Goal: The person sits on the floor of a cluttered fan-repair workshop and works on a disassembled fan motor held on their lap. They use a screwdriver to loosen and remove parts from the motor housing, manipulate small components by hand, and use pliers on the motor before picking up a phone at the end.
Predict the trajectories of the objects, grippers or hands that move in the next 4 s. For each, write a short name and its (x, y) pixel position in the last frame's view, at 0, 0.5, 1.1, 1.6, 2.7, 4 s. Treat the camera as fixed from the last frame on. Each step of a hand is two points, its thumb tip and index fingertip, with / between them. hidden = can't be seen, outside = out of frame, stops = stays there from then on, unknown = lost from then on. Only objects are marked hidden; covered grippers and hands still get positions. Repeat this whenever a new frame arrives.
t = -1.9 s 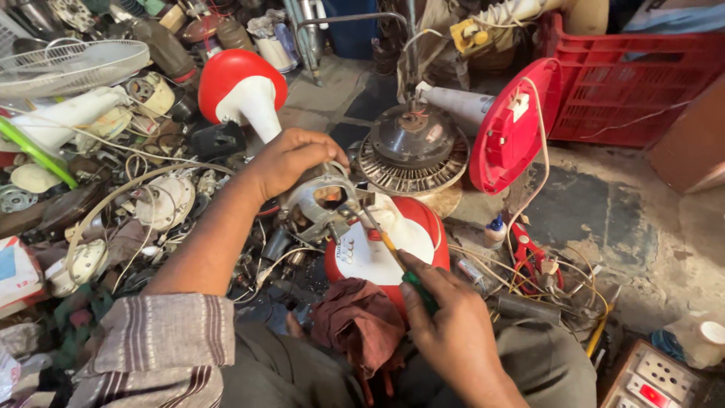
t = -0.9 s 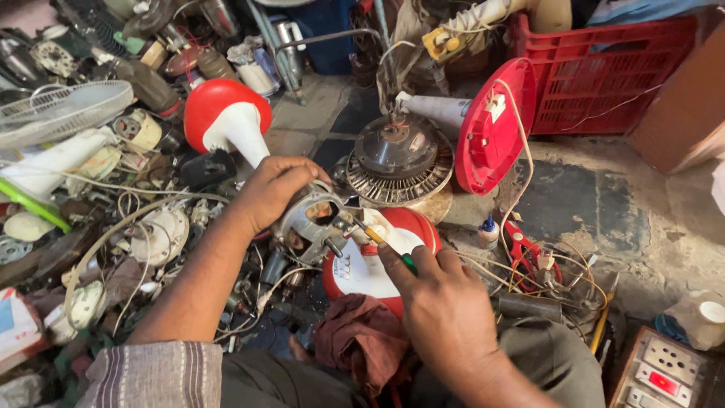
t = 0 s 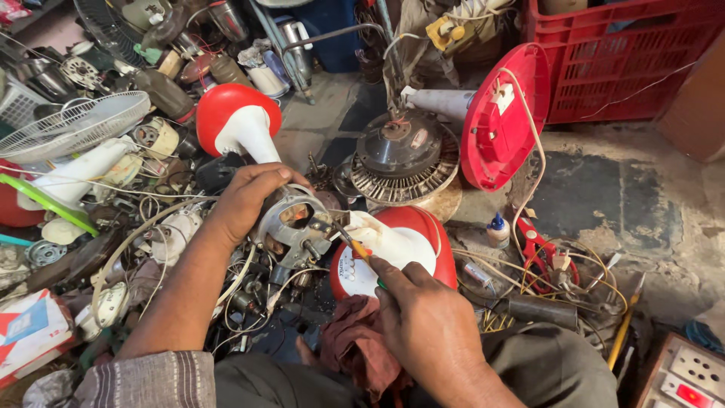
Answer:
silver metal fan motor: (292, 224) (292, 224) (293, 226) (299, 227) (289, 215) (311, 206)
green-handled screwdriver: (372, 263) (366, 263) (366, 255) (392, 254) outside hidden
short steel pipe: (542, 311) (542, 311) (542, 311) (542, 311) (542, 311) (431, 167)
left hand: (283, 174)/(305, 189) (281, 175)/(303, 188) (283, 178)/(303, 191) (286, 174)/(302, 183) (235, 228)/(236, 224) (265, 227)/(266, 218)
right hand: (381, 298)/(374, 255) (376, 296)/(370, 256) (388, 302)/(369, 255) (378, 253)/(380, 243) outside/(313, 386) (375, 194)/(393, 166)

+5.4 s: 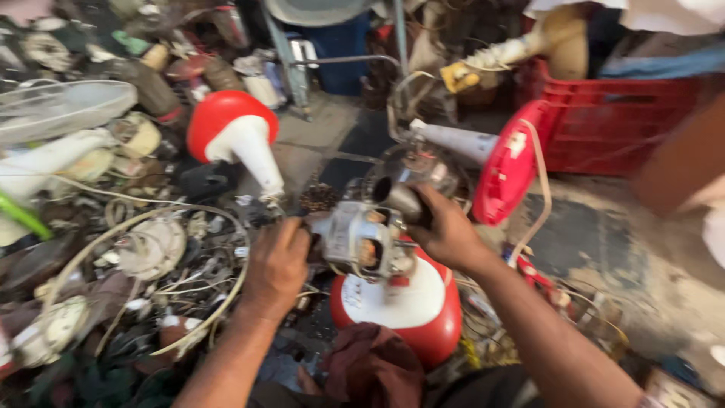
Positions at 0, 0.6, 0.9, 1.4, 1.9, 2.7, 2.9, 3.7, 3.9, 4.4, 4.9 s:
silver metal fan motor: (357, 239) (352, 237) (346, 236) (357, 235) (358, 233) (360, 235) (366, 233) (371, 232) (371, 234) (361, 230) (386, 221)
short steel pipe: (402, 201) (414, 279) (435, 275) (453, 309) (456, 354) hidden hidden hidden hidden hidden hidden
left hand: (297, 248)/(302, 240) (292, 260)/(294, 259) (292, 256)/(297, 247) (299, 253)/(298, 240) (301, 251)/(301, 244) (336, 216)/(346, 189) (337, 218)/(347, 189) (338, 220)/(348, 189) (335, 221)/(347, 189) (261, 248)/(266, 223) (275, 258)/(259, 237)
right hand: (417, 218)/(421, 190) (435, 278)/(452, 255) (437, 272)/(459, 250) (460, 304)/(474, 281) (467, 334)/(462, 335) (405, 228)/(411, 224) (412, 212)/(422, 236) (416, 214)/(421, 235) (417, 217)/(425, 236) (411, 227)/(408, 216) (446, 190)/(448, 211)

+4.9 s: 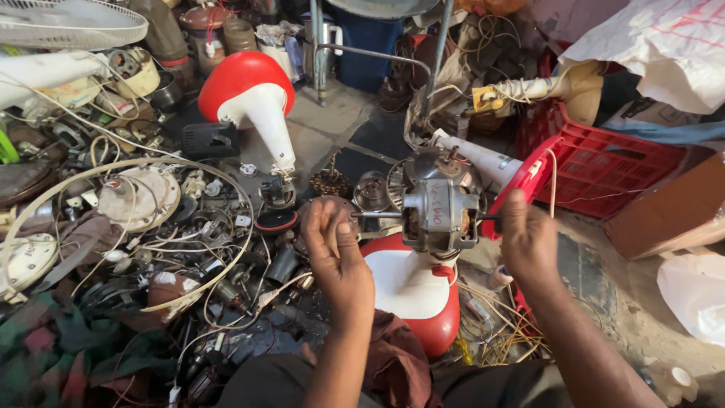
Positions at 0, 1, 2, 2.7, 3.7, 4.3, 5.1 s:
silver metal fan motor: (438, 215) (438, 216) (438, 216) (419, 220) stops
short steel pipe: hidden hidden hidden hidden (520, 275) (542, 282) (525, 282)
left hand: (345, 229)/(324, 206) (358, 203)/(359, 210) (374, 227)/(373, 207) (363, 226)/(367, 223) (372, 235)/(373, 231) (367, 225)/(374, 217) (367, 230)/(374, 213)
right hand: (509, 197)/(498, 217) (444, 259)/(464, 183) (467, 263)/(491, 193) (420, 386)/(433, 371) (519, 288)/(531, 254) (529, 284)/(561, 253) (507, 282)/(534, 256)

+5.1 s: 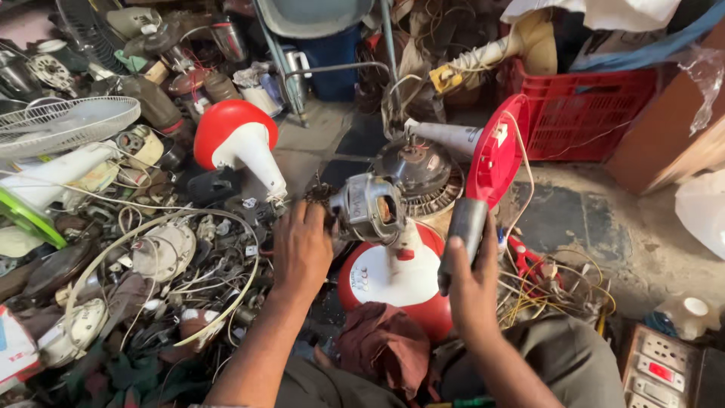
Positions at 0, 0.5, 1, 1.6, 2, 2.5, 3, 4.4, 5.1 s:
short steel pipe: (463, 238) (457, 227) (451, 200) (458, 307) (467, 308) (477, 309) stops
left hand: (320, 226)/(321, 210) (310, 229)/(313, 222) (308, 225)/(313, 219) (311, 225)/(314, 212) (315, 224)/(324, 211) (317, 211)/(323, 196) (359, 189)/(365, 165) stops
right hand: (453, 242)/(481, 212) (433, 235)/(444, 216) (440, 212)/(461, 183) (466, 282)/(463, 284) (445, 261)/(454, 240) (410, 214)/(411, 203) (416, 202)/(428, 212) (418, 208)/(416, 201) (425, 227)/(431, 206)

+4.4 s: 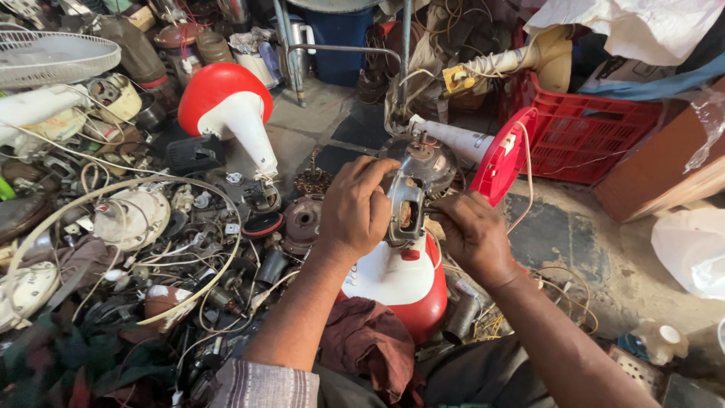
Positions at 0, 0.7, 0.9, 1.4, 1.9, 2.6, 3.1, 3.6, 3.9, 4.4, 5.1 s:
silver metal fan motor: (399, 211) (397, 207) (399, 207) (396, 205) (399, 207) (396, 198) (396, 204) (393, 200) (390, 200) stops
left hand: (377, 190)/(392, 164) (380, 191)/(392, 163) (379, 192)/(391, 162) (377, 193)/(387, 164) (376, 193)/(387, 162) (410, 210)/(385, 160) (394, 204)/(378, 163) (399, 197)/(369, 159) (390, 201)/(370, 161) (415, 245)/(410, 232) (422, 239)/(419, 233)
right hand: (436, 215)/(436, 208) (442, 236)/(450, 214) (416, 260)/(431, 217) (382, 261)/(406, 222) (443, 222)/(447, 205) (426, 190)/(428, 204) (434, 191)/(437, 214) (399, 244)/(398, 245) (413, 236)/(408, 236) (419, 240)/(411, 239) (427, 225)/(418, 230)

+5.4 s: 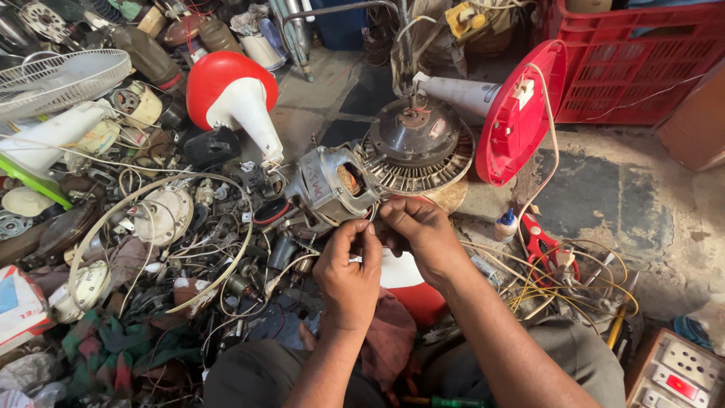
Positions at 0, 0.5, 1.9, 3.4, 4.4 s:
silver metal fan motor: (335, 186) (337, 185) (317, 184) (337, 194) (346, 191)
left hand: (370, 229)/(364, 223) (353, 209)/(306, 174) (297, 205)/(286, 153) (343, 252)/(340, 243) (367, 245)/(361, 237)
right hand: (389, 208)/(383, 215) (387, 206)/(383, 215) (365, 213)/(361, 217) (366, 248)/(369, 242) (379, 241)/(376, 238)

